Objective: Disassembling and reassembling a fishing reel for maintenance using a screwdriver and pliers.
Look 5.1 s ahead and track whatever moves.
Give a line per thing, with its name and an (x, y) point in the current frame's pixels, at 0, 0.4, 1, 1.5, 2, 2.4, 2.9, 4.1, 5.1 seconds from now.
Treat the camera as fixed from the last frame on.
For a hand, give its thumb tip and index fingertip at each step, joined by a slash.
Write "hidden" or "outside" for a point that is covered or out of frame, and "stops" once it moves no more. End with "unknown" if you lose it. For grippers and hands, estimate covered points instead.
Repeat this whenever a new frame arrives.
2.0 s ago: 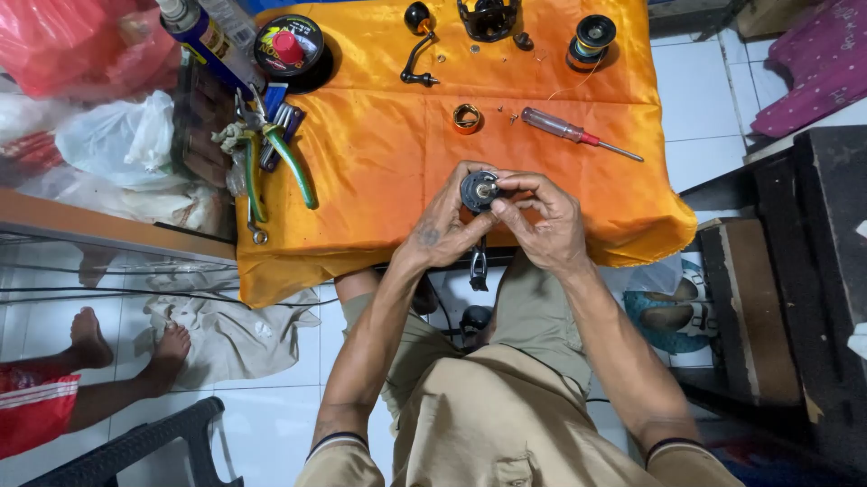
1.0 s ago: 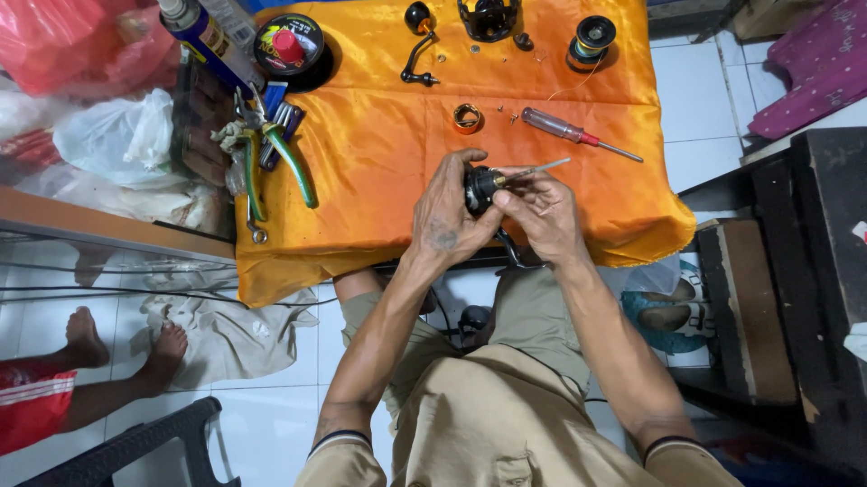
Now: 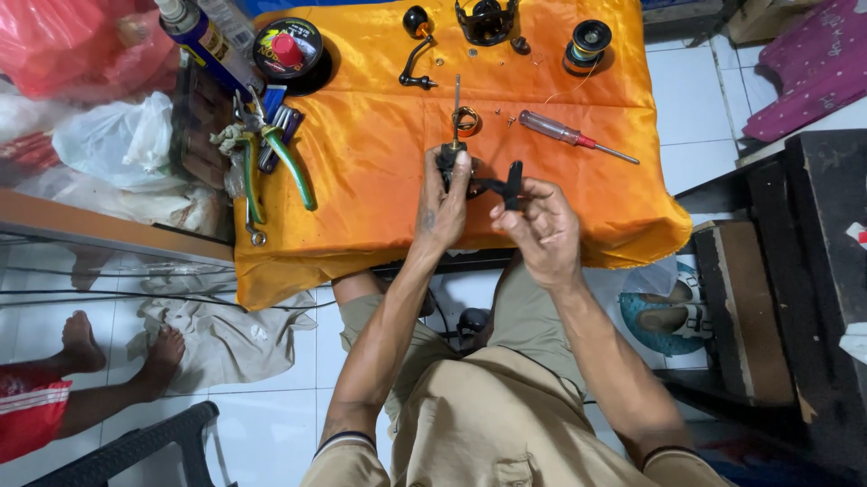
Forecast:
black fishing reel body: (457, 172) (468, 187) (480, 192) (472, 188) (474, 184) (478, 189) (481, 187) (469, 192) (467, 196)
left hand: (462, 155)/(462, 153) (451, 155)/(473, 150) (459, 164)/(478, 161) (453, 159)/(481, 154) (447, 161)/(471, 152) (458, 168)/(472, 159) (459, 166)/(476, 161) (447, 168)/(480, 158) (442, 171)/(476, 160)
right hand: (505, 219)/(517, 184) (550, 184)/(549, 158) (578, 170)/(565, 149) (576, 163)/(557, 143) (498, 201)/(504, 192) (485, 195)/(493, 176) (496, 189)/(499, 174) (474, 235)/(489, 202) (471, 247)/(480, 218)

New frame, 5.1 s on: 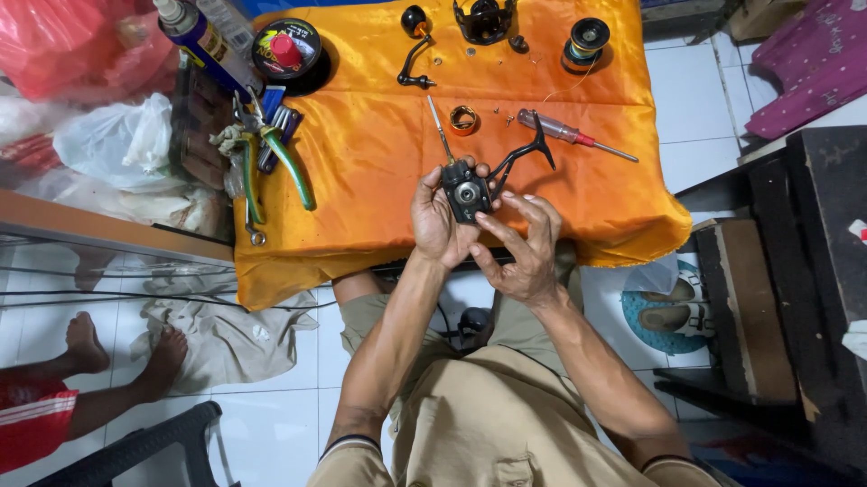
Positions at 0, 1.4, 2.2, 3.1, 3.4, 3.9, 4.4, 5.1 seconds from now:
black fishing reel body: (466, 193) (457, 183) (457, 194) (447, 191) (447, 186) (467, 174) stops
red and clear handled screwdriver: (577, 138) (577, 138) (577, 138) (577, 138) (566, 134) (673, 94) (543, 249) (563, 164)
left hand: (441, 169)/(474, 158) (425, 168)/(461, 153) (429, 169)/(459, 158) (415, 170)/(442, 158) (415, 165)/(443, 154) (443, 145)/(470, 147) stops
right hand: (470, 244)/(478, 216) (544, 198)/(553, 176) (479, 224)/(482, 188) (537, 142)/(543, 121) (540, 135)/(545, 112) (640, 96)/(646, 81) (528, 265)/(533, 253) (583, 168)/(548, 153)

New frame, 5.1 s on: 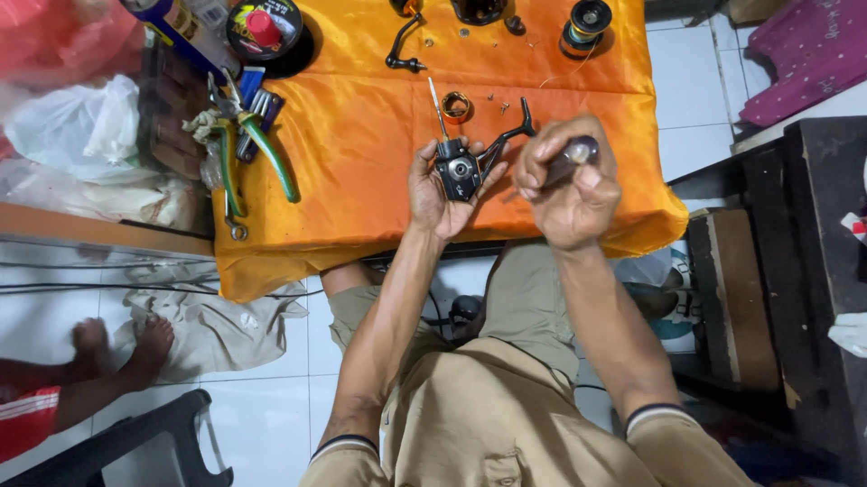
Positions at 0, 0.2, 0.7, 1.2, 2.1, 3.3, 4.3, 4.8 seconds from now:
black fishing reel body: (459, 172) (459, 176) (458, 177) (458, 178) (465, 178) (474, 183) (464, 175) (460, 177)
red and clear handled screwdriver: (562, 162) (527, 150) (491, 143) (483, 149) (456, 141) (525, 210) (510, 200) (495, 191)
left hand: (434, 141)/(466, 135) (437, 148)/(467, 142) (438, 136)/(466, 142) (439, 137)/(461, 147) (444, 133)/(464, 137) (467, 156)/(487, 155) (453, 145)/(472, 155) (446, 145)/(469, 149)
right hand: (584, 168)/(546, 150) (568, 135)/(518, 141) (537, 125)/(502, 119) (509, 127)/(477, 152) (470, 118)/(446, 133) (546, 223)/(525, 208) (511, 226)/(532, 188) (496, 198)/(531, 187)

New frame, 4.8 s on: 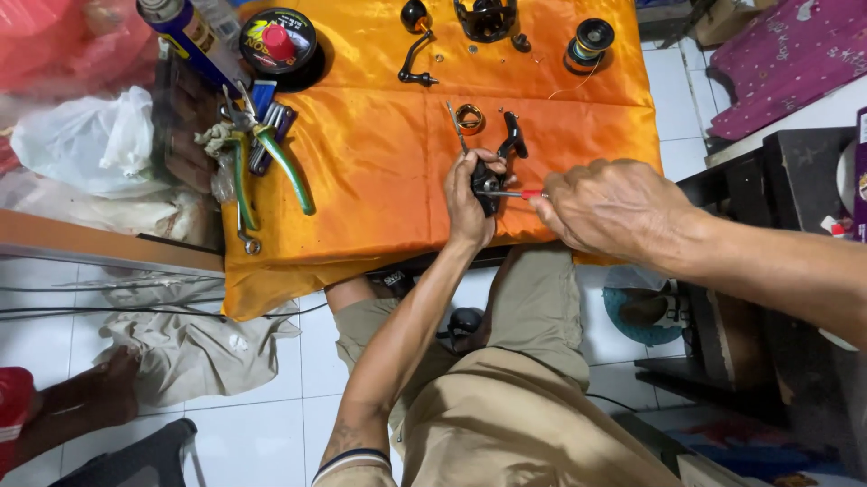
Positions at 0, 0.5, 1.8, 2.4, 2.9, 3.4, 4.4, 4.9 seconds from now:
black fishing reel body: (485, 184) (479, 188) (474, 204) stops
red and clear handled screwdriver: (535, 195) (509, 187) hidden hidden hidden hidden hidden hidden
left hand: (471, 154)/(493, 157) (458, 152)/(485, 153) (453, 156)/(473, 174) (450, 158)/(476, 157) (453, 157)/(480, 155) (452, 156)/(481, 158) (452, 150)/(482, 160) (448, 158)/(478, 154)
right hand: (535, 201)/(566, 190) (517, 197)/(519, 176) (483, 177)/(502, 172) (487, 162)/(501, 169) (489, 179)/(510, 174) (470, 187)/(466, 166) (493, 186)/(480, 162) (481, 189)/(514, 181)

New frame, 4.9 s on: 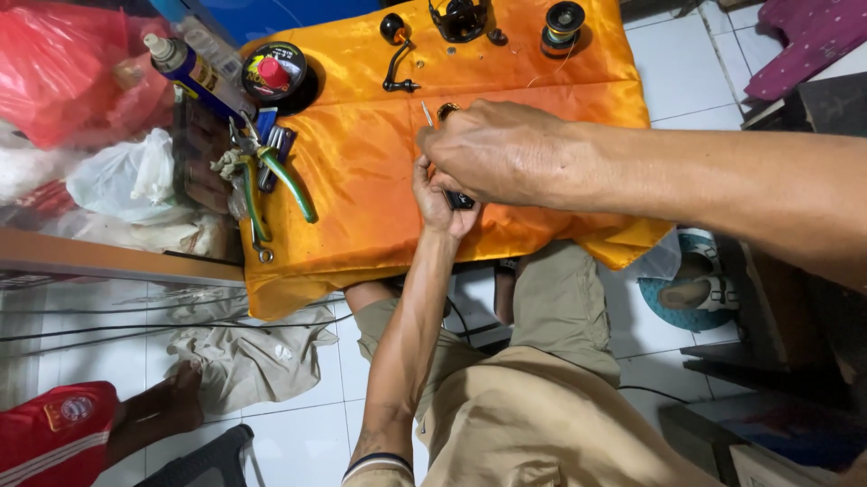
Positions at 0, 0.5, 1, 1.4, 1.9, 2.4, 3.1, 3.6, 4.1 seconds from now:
black fishing reel body: (459, 199) (458, 190) (456, 200) (457, 198) (455, 191) (454, 188) (455, 186) (456, 184) (450, 172)
red and clear handled screwdriver: hidden hidden hidden hidden hidden hidden hidden (476, 160) (452, 198)
right hand: (434, 179)/(466, 168) (443, 162)/(452, 157) (480, 144)/(462, 134) (454, 162)/(440, 141) (445, 160)/(441, 137) (472, 151)/(455, 154) (495, 143)/(485, 140) (505, 156)/(511, 151) (487, 191)/(481, 171)

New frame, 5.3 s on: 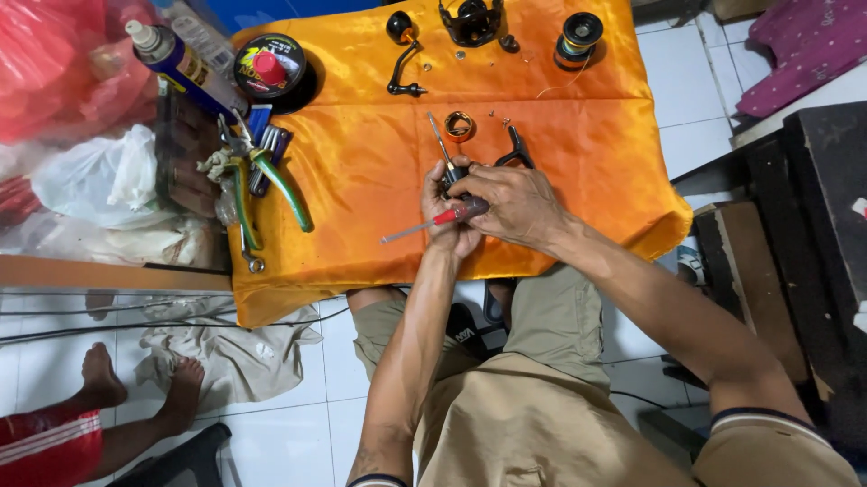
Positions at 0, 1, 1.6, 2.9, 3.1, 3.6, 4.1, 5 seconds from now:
black fishing reel body: (457, 179) (448, 182) (445, 182) (446, 202) stops
red and clear handled screwdriver: (446, 216) (437, 224) (430, 218) (530, 145) (572, 59) (540, 57) (508, 53) (603, 100)
left hand: (441, 164)/(467, 159) (433, 168)/(460, 162) (429, 170)/(454, 164) (416, 174)/(439, 166) (416, 174)/(437, 168) (417, 173)/(437, 166) (419, 172)/(439, 165) (423, 174)/(441, 174)
right hand: (455, 204)/(455, 196) (453, 209)/(442, 195) (449, 210)/(440, 200) (503, 146)/(495, 125) (532, 105)/(530, 89) (500, 100)/(502, 87) (488, 99)/(485, 87) (617, 128)/(608, 114)

